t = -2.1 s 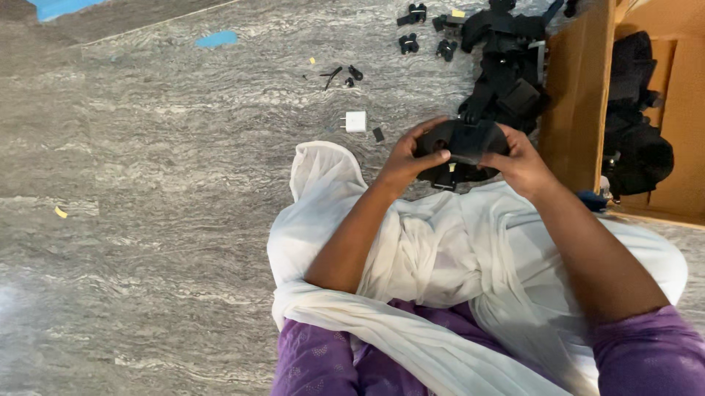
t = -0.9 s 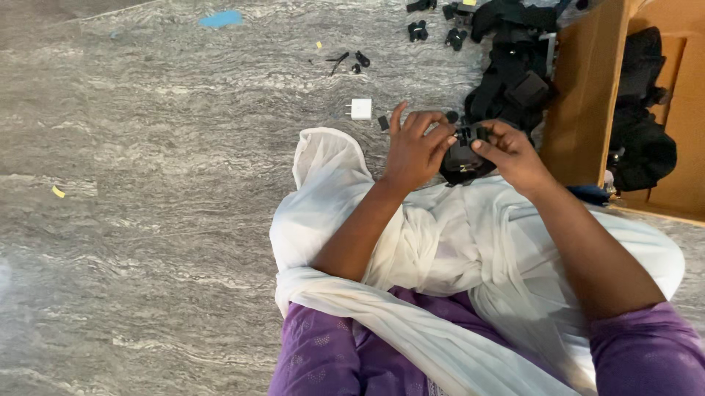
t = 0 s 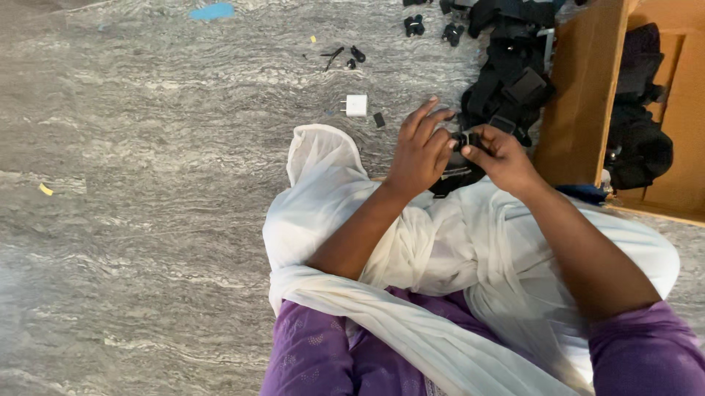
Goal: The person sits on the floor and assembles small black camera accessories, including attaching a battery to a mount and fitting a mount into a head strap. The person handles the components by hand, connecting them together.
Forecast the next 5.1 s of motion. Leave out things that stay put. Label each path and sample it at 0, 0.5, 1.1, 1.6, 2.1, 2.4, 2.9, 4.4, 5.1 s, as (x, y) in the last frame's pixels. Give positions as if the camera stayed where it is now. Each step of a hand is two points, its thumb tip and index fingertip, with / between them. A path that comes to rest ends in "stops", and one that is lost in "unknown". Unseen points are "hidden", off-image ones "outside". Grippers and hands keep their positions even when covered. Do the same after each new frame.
black head strap with wavy grip lines: (460, 165) (461, 146) (463, 146) (463, 145) (464, 147) (468, 151) (428, 138) (482, 137) (498, 132)
small yellow sticker: hidden hidden hidden (474, 156) (466, 159) (462, 161) (454, 164) (451, 127) (453, 136)
left hand: (451, 140)/(443, 141) (438, 138)/(443, 138) (446, 129)/(449, 127) (442, 129)/(442, 138) (448, 132)/(451, 134) (459, 139)/(443, 128) (404, 106)/(413, 95) (442, 155)/(441, 131) (468, 156)/(458, 109)
right hand: (465, 150)/(464, 139) (465, 149)/(471, 131) (466, 145)/(475, 130) (470, 139)/(477, 124) (470, 146)/(476, 131) (471, 137)/(473, 127) (467, 176)/(457, 164) (496, 138)/(505, 130) (537, 106)/(546, 104)

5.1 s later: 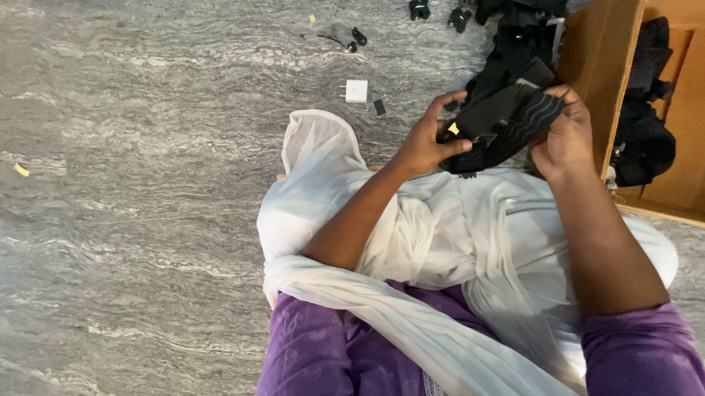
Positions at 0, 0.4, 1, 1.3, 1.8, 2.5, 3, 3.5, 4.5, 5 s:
black head strap with wavy grip lines: (501, 126) (507, 118) (507, 118) (506, 118) (594, 92) (683, 109) (678, 109) (671, 110) stops
small round black cap: (451, 106) (451, 106) (451, 106) (451, 106) (451, 106) (451, 106) (451, 106) (440, 105) (471, 124) (469, 128)
small yellow sticker: (453, 129) (455, 123) (450, 118) (450, 122) (440, 128) (429, 134) stops
left hand: (468, 150)/(459, 101) (463, 133)/(459, 117) (449, 124)/(453, 109) (447, 122)/(453, 115) (434, 100)/(433, 95) (426, 130)/(433, 126) (421, 112)/(421, 99) (428, 121)/(427, 108) (464, 136)/(463, 121) (467, 140)/(467, 117)
right hand: (539, 101)/(548, 99) (549, 98)/(558, 94) (550, 99)/(558, 96) (549, 101)/(557, 97) (626, 81)/(635, 85) (697, 113)/(703, 106) (655, 101)/(669, 78) (445, 128)/(436, 108) (478, 132)/(476, 122) (480, 118)/(470, 124)

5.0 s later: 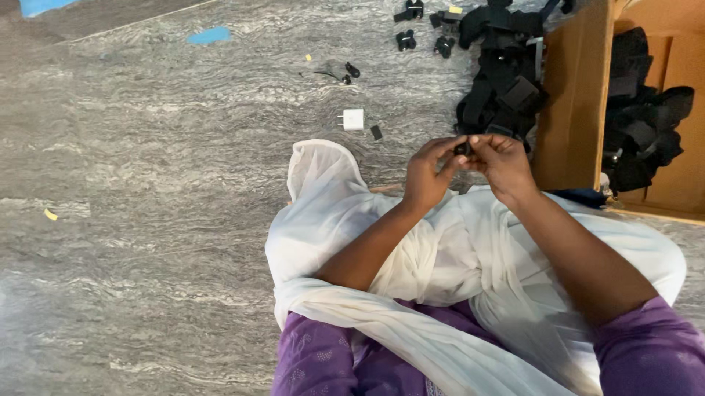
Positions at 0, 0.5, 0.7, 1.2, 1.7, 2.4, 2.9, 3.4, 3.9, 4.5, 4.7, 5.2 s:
white USB charger: (352, 119) (352, 119) (352, 119) (352, 119) (358, 116) (368, 121) (450, 153) (433, 145) (432, 150) (432, 153) (445, 159) (449, 161)
left hand: (463, 160)/(461, 139) (465, 160)/(457, 147) (463, 160)/(459, 149) (443, 143)/(442, 134) (373, 126)/(361, 98) (376, 127)/(363, 107) (440, 139)/(445, 138) (423, 133)/(432, 141) (423, 138)/(429, 137) (430, 134)/(436, 147) (437, 143)/(440, 149) (461, 161)/(452, 145)
right hand: (474, 139)/(465, 144) (465, 145)/(452, 149) (470, 142)/(457, 152) (573, 109)/(563, 118) (607, 127)/(608, 136) (611, 94)/(609, 88) (441, 173)/(452, 136) (430, 162)/(445, 141) (432, 167)/(438, 133) (448, 155)/(449, 136) (442, 159)/(439, 146) (462, 136)/(448, 151)

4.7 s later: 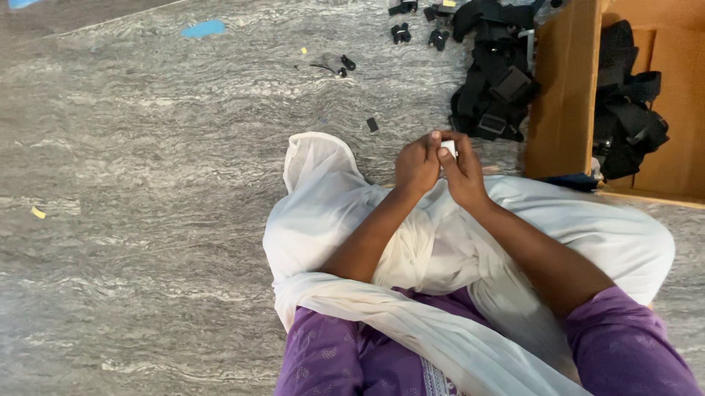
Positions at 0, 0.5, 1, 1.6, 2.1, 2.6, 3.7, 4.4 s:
white USB charger: (447, 148) (453, 150) (668, 99) (631, 123) (602, 141) stops
black strap harness with mounting plate: (504, 85) (504, 85) (504, 85) (504, 85) (508, 90) (485, 102) (494, 130) (456, 138)
bundle of black straps: (479, 109) (479, 109) (479, 109) (479, 109) (479, 109) (465, 128) (445, 101) (445, 101)
left hand: (439, 133)/(440, 140) (463, 150)/(454, 134) (410, 120)/(411, 104) (381, 107)/(397, 108) (399, 114)/(408, 116) (408, 117)/(416, 119) (449, 148)/(436, 119) (423, 140)/(429, 133)
right hand: (444, 149)/(441, 136) (462, 126)/(449, 141) (649, 91)/(666, 98) (589, 117)/(602, 123) (516, 102)/(534, 81) (488, 107)/(494, 90) (550, 91)/(529, 84) (487, 121)/(466, 127)

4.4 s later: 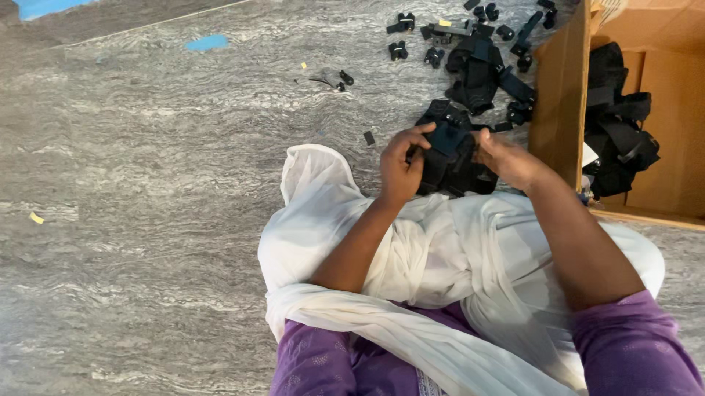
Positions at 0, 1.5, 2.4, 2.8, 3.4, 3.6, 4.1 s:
black strap harness with mounting plate: (449, 148) (448, 159) (460, 148) (454, 145) (460, 153) (460, 150) (459, 171)
left hand: (419, 151)/(424, 144) (409, 135)/(417, 132) (405, 132)/(427, 133) (398, 135)/(417, 136) (414, 155)/(415, 134) (430, 164)/(428, 129) (442, 150)/(440, 153)
right hand: (480, 133)/(461, 139) (475, 168)/(473, 169) (546, 141)/(471, 105) (474, 146)/(465, 114) (503, 117)/(469, 120) (507, 120)/(462, 119) (477, 133)/(463, 135)

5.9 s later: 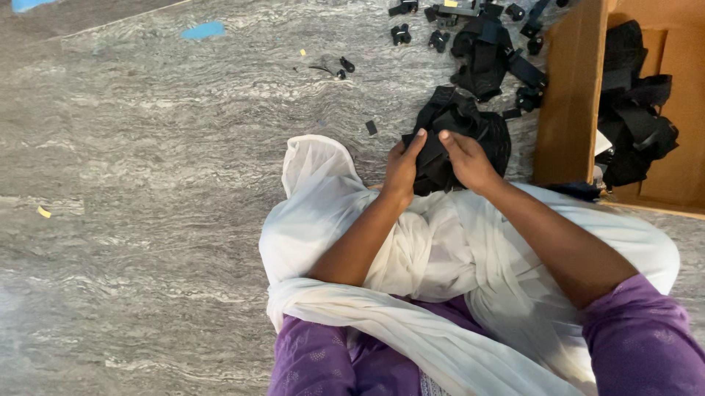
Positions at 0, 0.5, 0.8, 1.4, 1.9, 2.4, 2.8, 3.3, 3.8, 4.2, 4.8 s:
black strap harness with mounting plate: (434, 163) (417, 165) (418, 167) (454, 170) (494, 123) (612, 74) outside (667, 77) (653, 90) stops
left hand: (422, 136)/(428, 141) (395, 122)/(406, 112) (374, 115)/(392, 120) (425, 138)/(461, 145) (435, 138)/(449, 150) (423, 133)/(436, 147) (409, 129)/(421, 139) (420, 132)/(426, 132) stops
right hand: (447, 130)/(437, 143) (427, 175)/(427, 174) (445, 186)/(445, 184) (475, 150)/(463, 156) (558, 83)/(539, 94) outside/(677, 63) outside (611, 95)/(628, 98) (510, 110)/(509, 91) (513, 116)/(515, 100) (514, 112)/(513, 101)

